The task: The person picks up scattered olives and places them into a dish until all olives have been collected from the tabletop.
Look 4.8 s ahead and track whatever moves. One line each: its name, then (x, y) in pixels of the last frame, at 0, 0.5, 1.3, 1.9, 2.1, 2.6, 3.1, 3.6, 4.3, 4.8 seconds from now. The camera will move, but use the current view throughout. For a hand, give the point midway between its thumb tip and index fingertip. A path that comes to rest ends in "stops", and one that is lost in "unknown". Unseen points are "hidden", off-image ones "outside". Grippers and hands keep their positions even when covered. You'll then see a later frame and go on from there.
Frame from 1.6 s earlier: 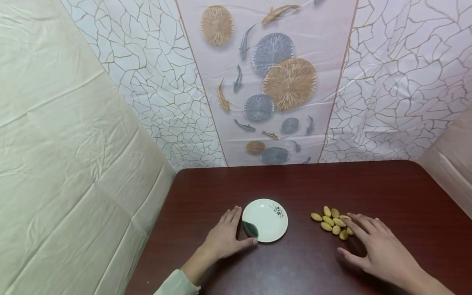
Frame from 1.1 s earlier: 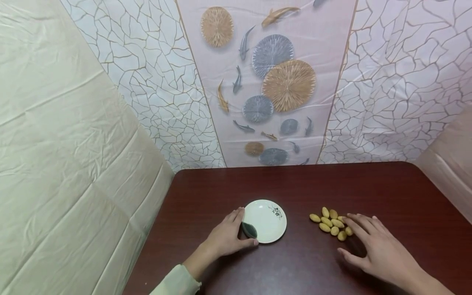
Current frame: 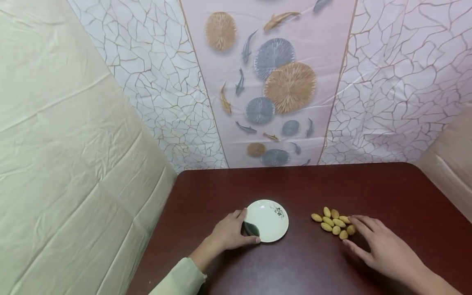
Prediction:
yellow-green olive: (351, 229) (351, 229) (351, 229) (350, 227) (350, 228) (351, 228) (351, 227) (344, 224) (337, 221) (331, 221)
right hand: (349, 230) (357, 229) (354, 231) (352, 231) (352, 231) (352, 231) (352, 231) (345, 226) (338, 222) (333, 224)

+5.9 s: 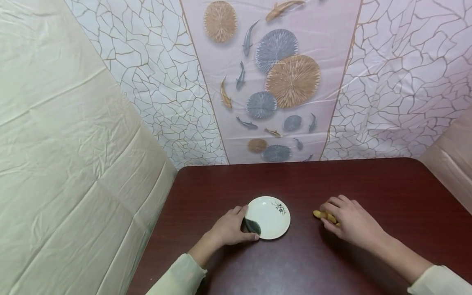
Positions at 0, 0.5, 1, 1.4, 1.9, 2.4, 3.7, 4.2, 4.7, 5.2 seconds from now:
yellow-green olive: (330, 218) (328, 217) (319, 215) (309, 213) (304, 212) (298, 212) (290, 219) (288, 219) stops
right hand: (325, 215) (320, 215) (315, 216) (311, 216) (307, 215) (301, 215) (292, 220) (290, 220) stops

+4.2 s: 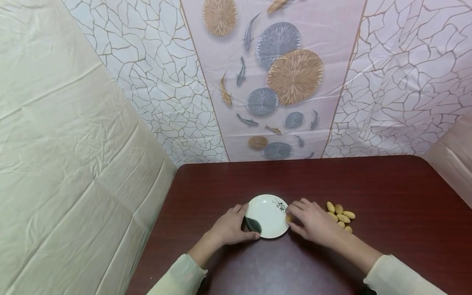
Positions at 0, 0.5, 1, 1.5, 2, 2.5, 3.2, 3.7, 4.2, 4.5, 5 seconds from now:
yellow-green olive: (289, 219) (288, 220) (287, 221) (287, 220) (279, 213) stops
right hand: (291, 219) (290, 220) (290, 221) (288, 220) (288, 219) (290, 218) (300, 217) (313, 214) (329, 217) (330, 219) (330, 224)

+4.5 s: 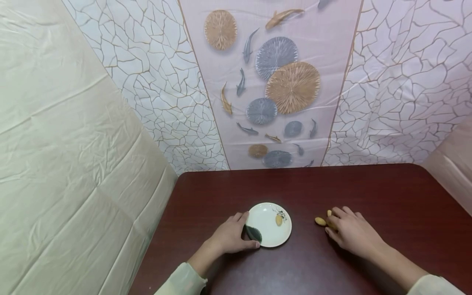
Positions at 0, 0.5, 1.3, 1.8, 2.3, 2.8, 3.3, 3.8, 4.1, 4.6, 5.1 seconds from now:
yellow-green olive: hidden (330, 231) (330, 234) (327, 233) (325, 232) (321, 233) (318, 232) (315, 230) (314, 230) (312, 229) (308, 229)
right hand: (330, 226) (329, 232) (329, 234) (327, 234) (324, 234) (319, 231) (317, 232) (314, 231) (313, 231) (311, 230) (308, 230)

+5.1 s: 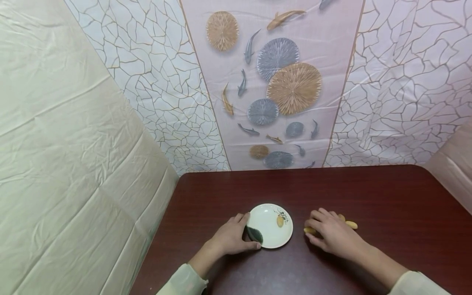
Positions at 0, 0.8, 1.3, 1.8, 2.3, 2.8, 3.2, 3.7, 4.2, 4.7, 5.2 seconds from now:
yellow-green olive: (310, 230) (303, 229) (299, 230) (295, 230) (291, 231) (287, 231) (284, 232) (280, 232) (278, 234) stops
right hand: (309, 231) (303, 230) (299, 230) (295, 230) (292, 231) (287, 231) (284, 231) (281, 232) stops

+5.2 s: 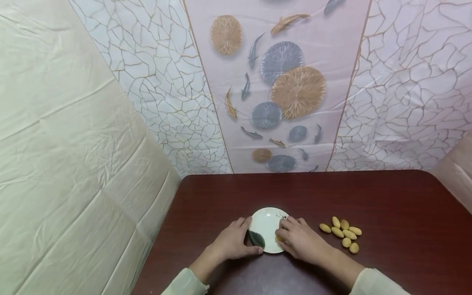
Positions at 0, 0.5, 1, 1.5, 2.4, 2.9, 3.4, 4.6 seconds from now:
right hand: (281, 240) (282, 240) (282, 236) (287, 235) (294, 234) (298, 231) (304, 229) (319, 230)

